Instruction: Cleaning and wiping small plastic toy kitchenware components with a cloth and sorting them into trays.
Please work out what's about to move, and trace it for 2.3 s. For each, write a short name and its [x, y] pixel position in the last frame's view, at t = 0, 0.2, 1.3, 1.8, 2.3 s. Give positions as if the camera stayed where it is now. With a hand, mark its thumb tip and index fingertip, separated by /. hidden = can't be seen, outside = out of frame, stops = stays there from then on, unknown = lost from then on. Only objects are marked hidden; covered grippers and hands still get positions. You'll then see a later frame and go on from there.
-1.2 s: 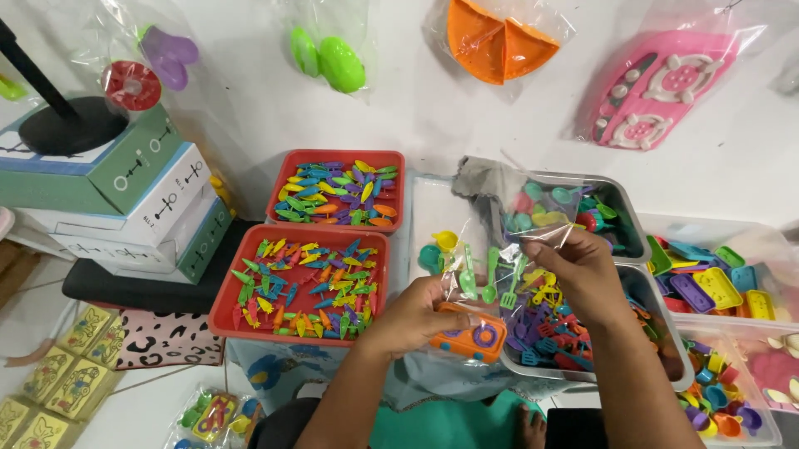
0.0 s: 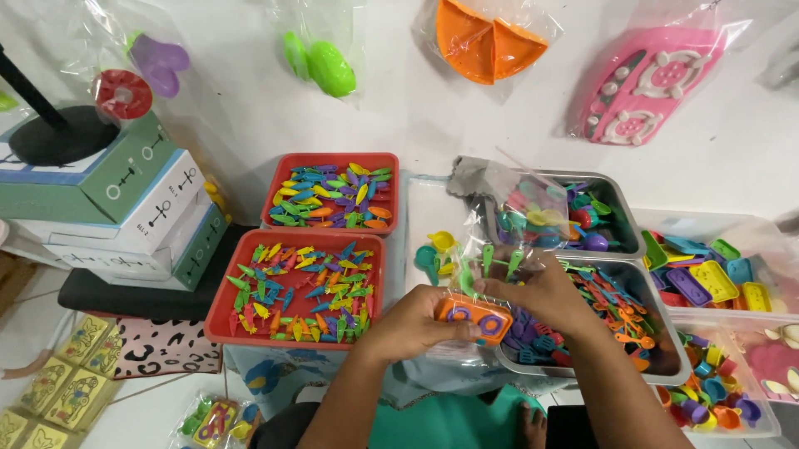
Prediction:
left hand: [474, 336]/[472, 324] [474, 336]/[474, 322] [464, 334]/[466, 314] [462, 327]/[462, 314] [461, 327]/[467, 306]
right hand: [479, 294]/[486, 280] [480, 288]/[487, 278] [501, 263]/[506, 253] [498, 276]/[502, 262] [510, 269]/[513, 256]

